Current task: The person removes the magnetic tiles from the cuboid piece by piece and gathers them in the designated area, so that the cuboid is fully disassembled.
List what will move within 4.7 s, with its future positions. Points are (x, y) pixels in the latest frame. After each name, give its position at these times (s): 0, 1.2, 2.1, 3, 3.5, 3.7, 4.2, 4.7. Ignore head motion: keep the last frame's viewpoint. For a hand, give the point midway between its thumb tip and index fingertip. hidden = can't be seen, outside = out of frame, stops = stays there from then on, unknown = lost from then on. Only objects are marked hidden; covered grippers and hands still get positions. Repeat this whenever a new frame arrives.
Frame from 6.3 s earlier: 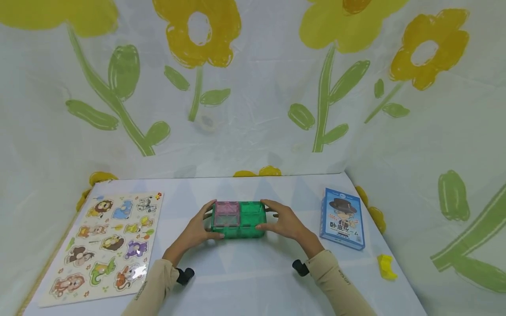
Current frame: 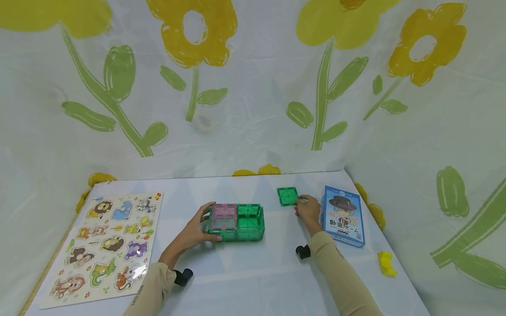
left hand: (216, 220) (215, 218) (229, 209) (226, 219) (226, 219) unknown
right hand: (297, 198) (280, 202) (246, 208) (255, 208) (256, 209) (256, 209) (260, 209) (266, 212)

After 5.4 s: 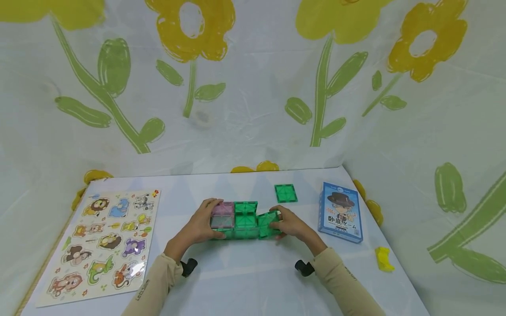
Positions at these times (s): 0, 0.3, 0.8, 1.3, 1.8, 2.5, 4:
green square magnetic tile: (268, 224) (272, 221) (271, 202) (265, 196) stops
right hand: (267, 218) (274, 213) (276, 199) (270, 197) (267, 201) (267, 200) (247, 217)

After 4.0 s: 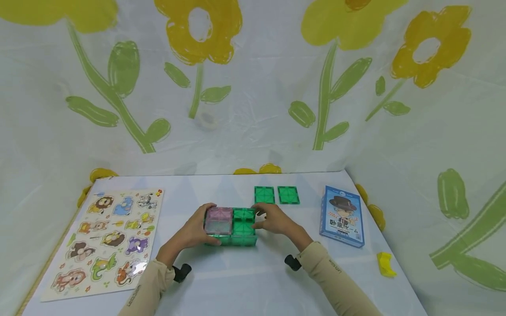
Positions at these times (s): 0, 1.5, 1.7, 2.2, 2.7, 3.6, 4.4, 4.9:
green square magnetic tile: (244, 214) (243, 219) (243, 219) (243, 219) (243, 218) (250, 210) (246, 199) (243, 196)
right hand: (249, 218) (243, 222) (243, 222) (242, 221) (243, 221) (250, 207) (251, 197) (247, 195)

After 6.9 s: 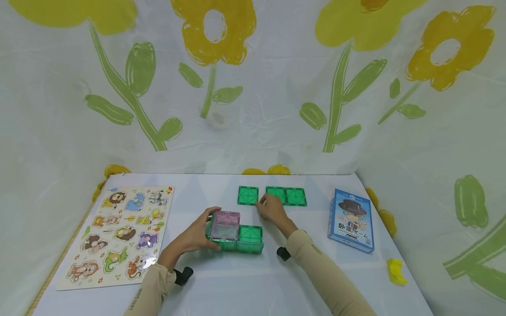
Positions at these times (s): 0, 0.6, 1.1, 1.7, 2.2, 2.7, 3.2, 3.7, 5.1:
right hand: (256, 205) (251, 221) (245, 235) (242, 248) (242, 248) (242, 248) (242, 248) (243, 249) (256, 250)

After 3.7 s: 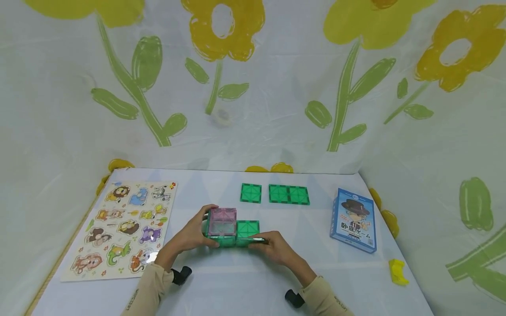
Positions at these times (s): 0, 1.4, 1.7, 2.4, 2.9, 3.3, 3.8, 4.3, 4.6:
green square magnetic tile: (250, 241) (262, 246) (282, 239) (301, 215) (304, 215) (303, 217) stops
right hand: (245, 246) (259, 247) (280, 238) (302, 217) (307, 214) (304, 218) (303, 221) stops

